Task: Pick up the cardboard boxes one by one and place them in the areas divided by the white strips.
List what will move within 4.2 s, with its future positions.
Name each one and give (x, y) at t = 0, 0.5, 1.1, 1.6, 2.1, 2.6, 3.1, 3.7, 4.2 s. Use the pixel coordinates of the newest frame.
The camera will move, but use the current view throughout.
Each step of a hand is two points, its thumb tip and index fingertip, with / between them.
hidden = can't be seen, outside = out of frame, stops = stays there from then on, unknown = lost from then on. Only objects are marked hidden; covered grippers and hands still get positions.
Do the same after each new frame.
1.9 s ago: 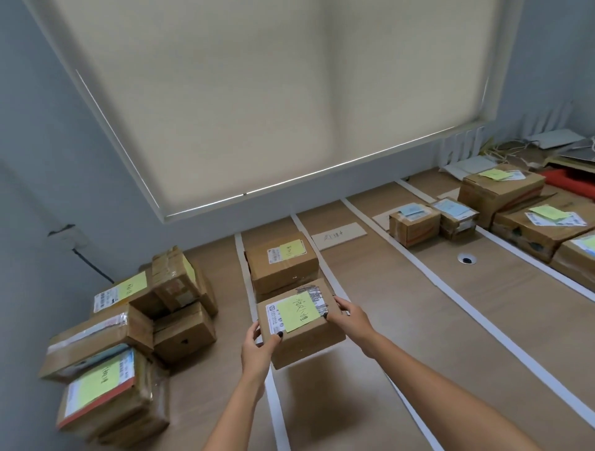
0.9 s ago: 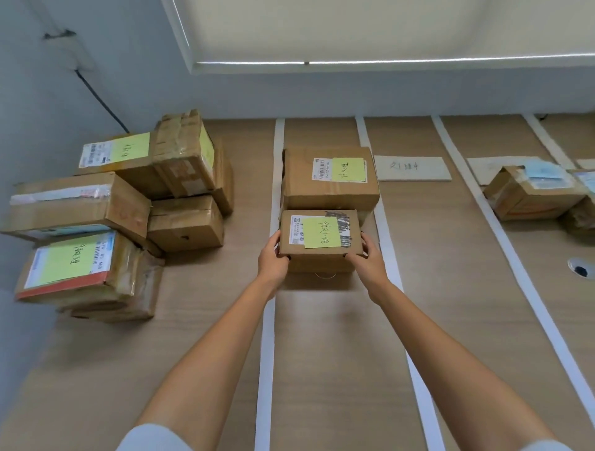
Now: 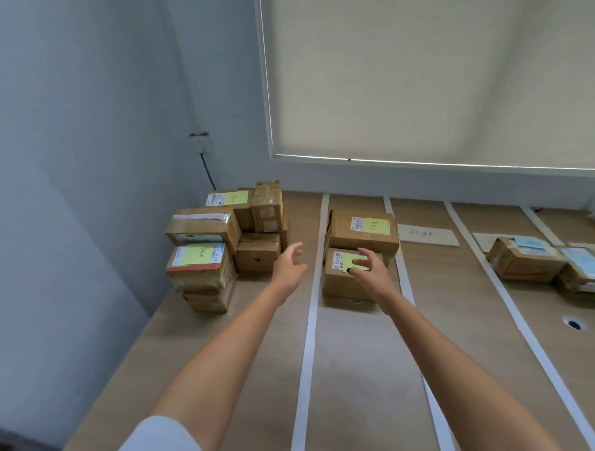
cardboard box with red stripe and yellow note: (200, 265) (200, 265) (198, 264) (203, 279) (244, 286) (348, 322) (366, 329) (352, 312) (349, 303)
left hand: (303, 266)/(300, 243) (183, 267)/(182, 246) (172, 272)/(171, 259) (177, 279)/(177, 273) (212, 283)/(213, 284) (322, 330)/(310, 316) (342, 340)/(331, 317) (331, 315)/(325, 299) (328, 306)/(323, 290)
right hand: (349, 268)/(357, 248) (236, 275)/(246, 257) (204, 274)/(216, 258) (212, 287)/(211, 275) (254, 292)/(264, 285) (371, 330)/(381, 324) (394, 341)/(402, 333) (366, 323)/(375, 314) (360, 316)/(367, 301)

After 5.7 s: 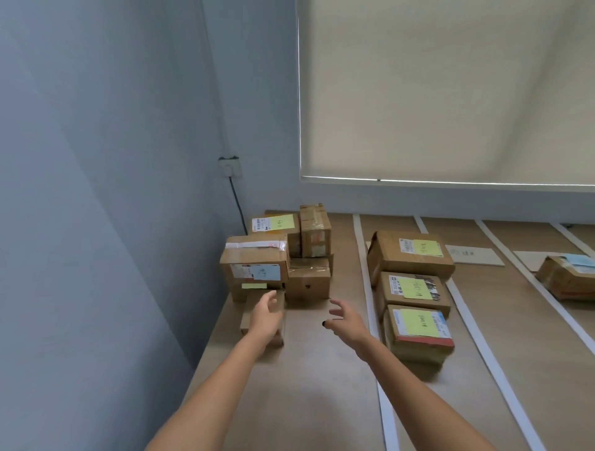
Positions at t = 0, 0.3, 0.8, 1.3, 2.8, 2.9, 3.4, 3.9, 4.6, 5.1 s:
cardboard box with white tape and blue note: (256, 259) (256, 259) (258, 257) (284, 251) (565, 312) outside outside outside outside outside
left hand: (277, 312)/(273, 289) (230, 287)/(214, 269) (236, 271)/(226, 254) (258, 270)/(248, 248) (547, 308)/(511, 280) (579, 316)/(537, 292) outside outside outside outside/(587, 304)
right hand: (325, 324)/(329, 301) (289, 293)/(298, 270) (274, 276)/(280, 256) (306, 271)/(311, 247) outside outside outside outside outside outside

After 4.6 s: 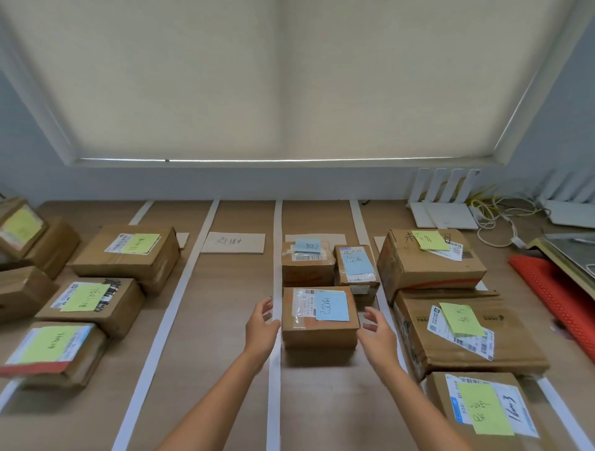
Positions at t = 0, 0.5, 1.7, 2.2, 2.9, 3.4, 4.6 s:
small cardboard box with blue note: outside outside outside outside outside outside (35, 380)
left hand: (278, 319)/(270, 297) (184, 340)/(191, 312) outside outside outside outside outside
right hand: (354, 323)/(365, 306) (240, 344)/(247, 315) outside outside outside outside outside

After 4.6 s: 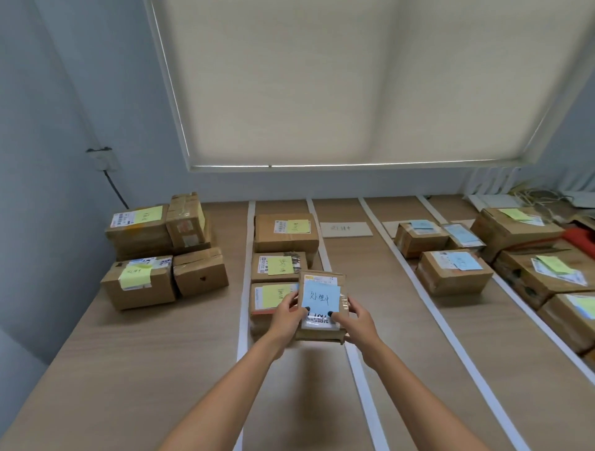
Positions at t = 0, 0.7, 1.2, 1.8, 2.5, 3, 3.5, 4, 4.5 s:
small cardboard box with blue note: (322, 305) (375, 305) (347, 247) (342, 240) stops
left hand: (306, 309)/(300, 290) (376, 318)/(359, 298) (345, 251)/(335, 242) (342, 257)/(336, 248) (369, 278)/(362, 262) (299, 270)/(299, 254) (195, 275)/(203, 257) (158, 280)/(166, 263) (183, 291)/(173, 279)
right hand: (331, 314)/(333, 294) (396, 325)/(391, 303) (363, 265)/(367, 249) (373, 262)/(373, 246) (392, 285)/(392, 262) (328, 282)/(334, 260) (225, 282)/(233, 262) (195, 283)/(203, 265) (213, 276)/(227, 261)

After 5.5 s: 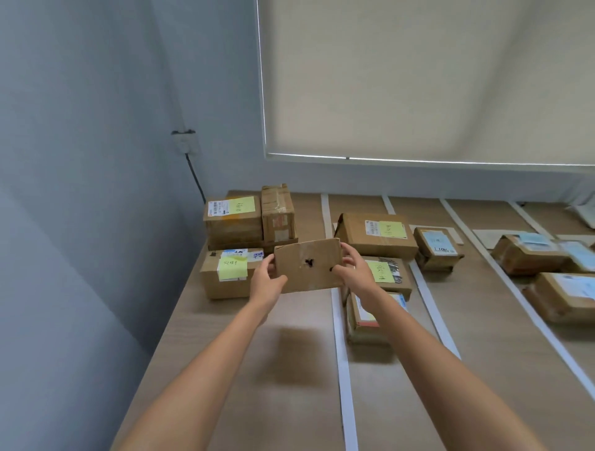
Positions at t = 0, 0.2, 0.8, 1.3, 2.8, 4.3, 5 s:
cardboard box with a hole and blue note: (309, 265) (312, 261) (319, 290) (320, 289) (524, 319) (472, 250) (474, 250)
left hand: (284, 278)/(272, 255) (288, 272)/(270, 245) (295, 275)/(277, 255) (295, 282)/(284, 268) (525, 328)/(517, 313) (482, 265)/(461, 254) (554, 284)/(536, 259)
right hand: (332, 268)/(339, 242) (336, 269)/(347, 245) (346, 279)/(360, 262) (354, 288)/(360, 280) (574, 331)/(569, 326) (499, 265)/(504, 249) (578, 289)/(570, 264)

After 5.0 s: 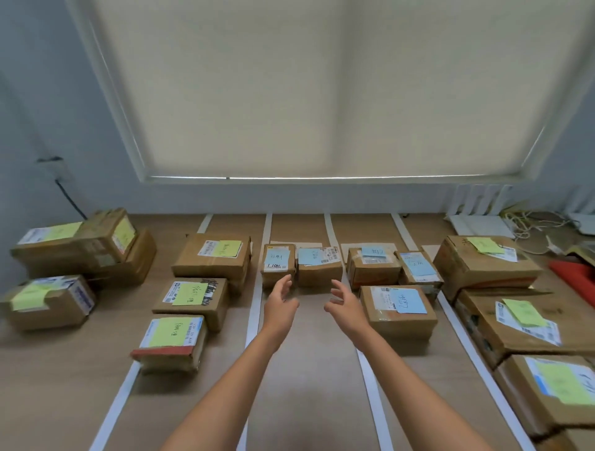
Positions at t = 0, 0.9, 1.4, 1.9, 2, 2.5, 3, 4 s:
cardboard box with curled yellow note: (48, 301) (48, 301) (48, 301) (48, 301) (48, 301) (48, 301) (51, 298) (165, 283)
left hand: (296, 300)/(291, 274) (71, 339)/(82, 302) (5, 340)/(17, 300) outside outside outside outside/(10, 295) (115, 311)/(117, 282)
right hand: (324, 303)/(331, 278) (94, 347)/(122, 310) (36, 339)/(65, 304) (0, 331)/(32, 303) outside/(27, 299) (29, 317)/(61, 298) (44, 315)/(68, 293) (169, 307)/(186, 277)

